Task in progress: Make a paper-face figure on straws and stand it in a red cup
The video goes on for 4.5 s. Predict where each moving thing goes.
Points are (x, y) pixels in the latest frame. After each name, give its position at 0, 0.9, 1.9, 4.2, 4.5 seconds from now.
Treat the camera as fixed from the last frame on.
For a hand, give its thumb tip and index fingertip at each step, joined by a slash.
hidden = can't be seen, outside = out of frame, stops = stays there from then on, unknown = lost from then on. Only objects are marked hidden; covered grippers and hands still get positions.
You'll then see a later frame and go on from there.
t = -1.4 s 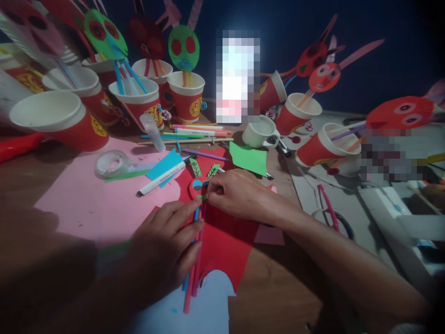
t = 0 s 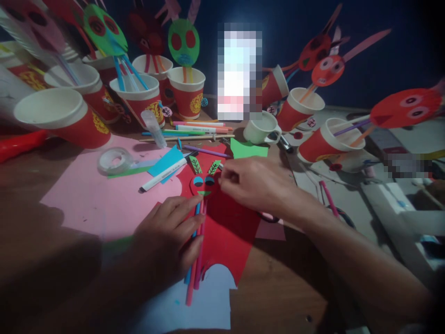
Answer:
left hand: (195, 231)/(204, 221) (196, 231)/(205, 219) (195, 232)/(203, 221) (139, 288)/(157, 247) (151, 268)/(164, 235)
right hand: (228, 178)/(230, 184) (208, 226)/(209, 213) (201, 231)/(205, 212) (212, 269)/(212, 263) (214, 248)/(205, 235)

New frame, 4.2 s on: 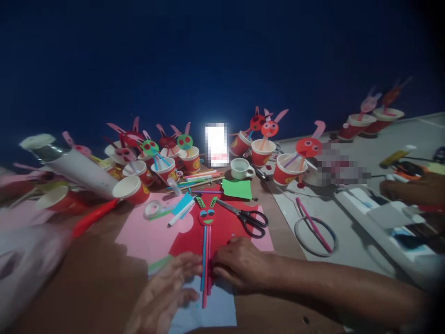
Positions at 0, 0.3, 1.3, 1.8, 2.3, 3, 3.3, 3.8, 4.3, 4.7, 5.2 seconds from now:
red paper-face figure with green leaf ears on blue and pink straws: (207, 223) (207, 223) (223, 206) (201, 207) (197, 213) (200, 216) (200, 217) (201, 220) (202, 221) (201, 221) (197, 218)
left hand: (175, 273)/(182, 257) (180, 264)/(185, 249) unknown
right hand: (217, 271)/(218, 270) (214, 254)/(210, 248) (213, 223)/(217, 237) (195, 232)/(208, 239) (199, 213)/(206, 224) (198, 224)/(205, 228) (198, 225)/(206, 230) (196, 228)/(205, 232) (196, 228)/(206, 233) (197, 229)/(207, 233) (196, 237)/(205, 237)

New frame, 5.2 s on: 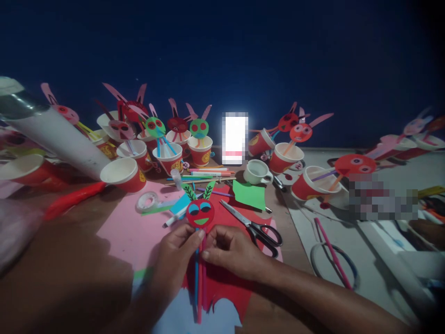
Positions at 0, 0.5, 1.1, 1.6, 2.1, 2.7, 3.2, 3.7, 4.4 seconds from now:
red paper-face figure with green leaf ears on blue and pink straws: (200, 223) (203, 217) (195, 211) (194, 211) (194, 210) (192, 213) (190, 210) (191, 214) (202, 223)
left hand: (206, 232)/(205, 236) (209, 235)/(210, 233) (203, 231)/(204, 227) (204, 231)/(207, 225) (206, 234)/(210, 228) (205, 235)/(208, 233) (208, 232)/(210, 230) (209, 234)/(212, 236) (213, 246)/(215, 249)
right hand: (201, 254)/(210, 252) (203, 250)/(214, 251) (203, 258)/(211, 259) (204, 258)/(211, 258) (207, 256)/(214, 256) (209, 257)/(214, 261) (207, 246)/(212, 257) (212, 251)/(214, 258) (216, 257)/(217, 264)

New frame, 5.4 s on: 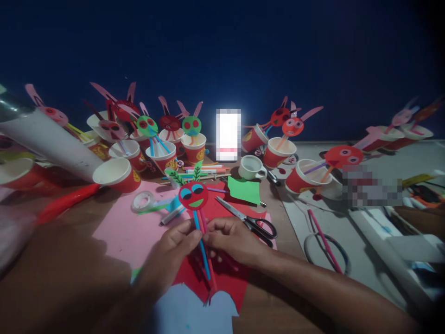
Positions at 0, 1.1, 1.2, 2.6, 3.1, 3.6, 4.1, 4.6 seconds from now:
red paper-face figure with green leaf ears on blue and pink straws: (196, 204) (205, 198) (205, 198) (203, 208) (211, 200) (202, 205) (200, 205) (191, 211)
left hand: (203, 231)/(208, 222) (208, 237)/(210, 243) (207, 236)/(211, 241) (201, 241)/(199, 246) (207, 233)/(204, 245) unknown
right hand: (201, 237)/(208, 242) (207, 223)/(207, 235) (206, 225)/(207, 237) (203, 236)/(209, 243) (208, 226)/(211, 233) (206, 229)/(207, 247) (208, 224)/(206, 244) (207, 228)/(209, 237)

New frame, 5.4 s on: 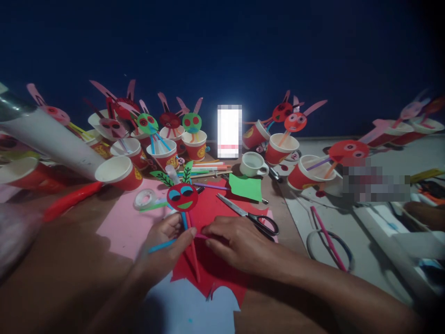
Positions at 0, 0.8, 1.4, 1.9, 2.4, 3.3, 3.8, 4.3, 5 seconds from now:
red paper-face figure with green leaf ears on blue and pink straws: (184, 206) (175, 204) (178, 210) (181, 211) (175, 208) (173, 208) (189, 208) (196, 214) (191, 209)
left hand: (197, 227)/(198, 222) (195, 222)/(193, 219) (202, 227)/(198, 224) (205, 228)/(203, 220) (203, 225)/(202, 224) (202, 224)/(201, 222) (202, 236)/(209, 231) (204, 243)/(212, 242) (203, 234)/(208, 225)
right hand: (210, 242)/(204, 243) (219, 239)/(217, 243) (203, 238)/(204, 235) (209, 239)/(214, 248) (207, 241)/(206, 236) (210, 237)/(199, 234) (214, 238)/(206, 240) (216, 245)/(208, 233) (207, 227)/(208, 224)

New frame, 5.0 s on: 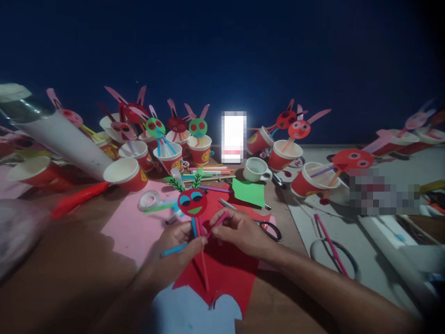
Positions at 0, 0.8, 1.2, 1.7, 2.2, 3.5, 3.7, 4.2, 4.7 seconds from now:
red paper-face figure with green leaf ears on blue and pink straws: (195, 212) (215, 213) (228, 200) (222, 206) (221, 209) (223, 208) (223, 209) (219, 215) (220, 210)
left hand: (206, 237)/(211, 229) (220, 255)/(226, 235) (198, 227)/(204, 224) (213, 241)/(209, 239) (211, 240)/(210, 244) (215, 242)/(213, 245) (215, 242)/(211, 245) (217, 244)/(217, 239) (212, 233)/(210, 235)
right hand: (211, 230)/(212, 227) (210, 228)/(215, 234) (221, 209)/(223, 217) (217, 220)/(216, 221) (217, 222)/(215, 223) (218, 222)/(212, 220) (218, 223)/(213, 220) (215, 228)/(211, 224) (216, 223)/(213, 222)

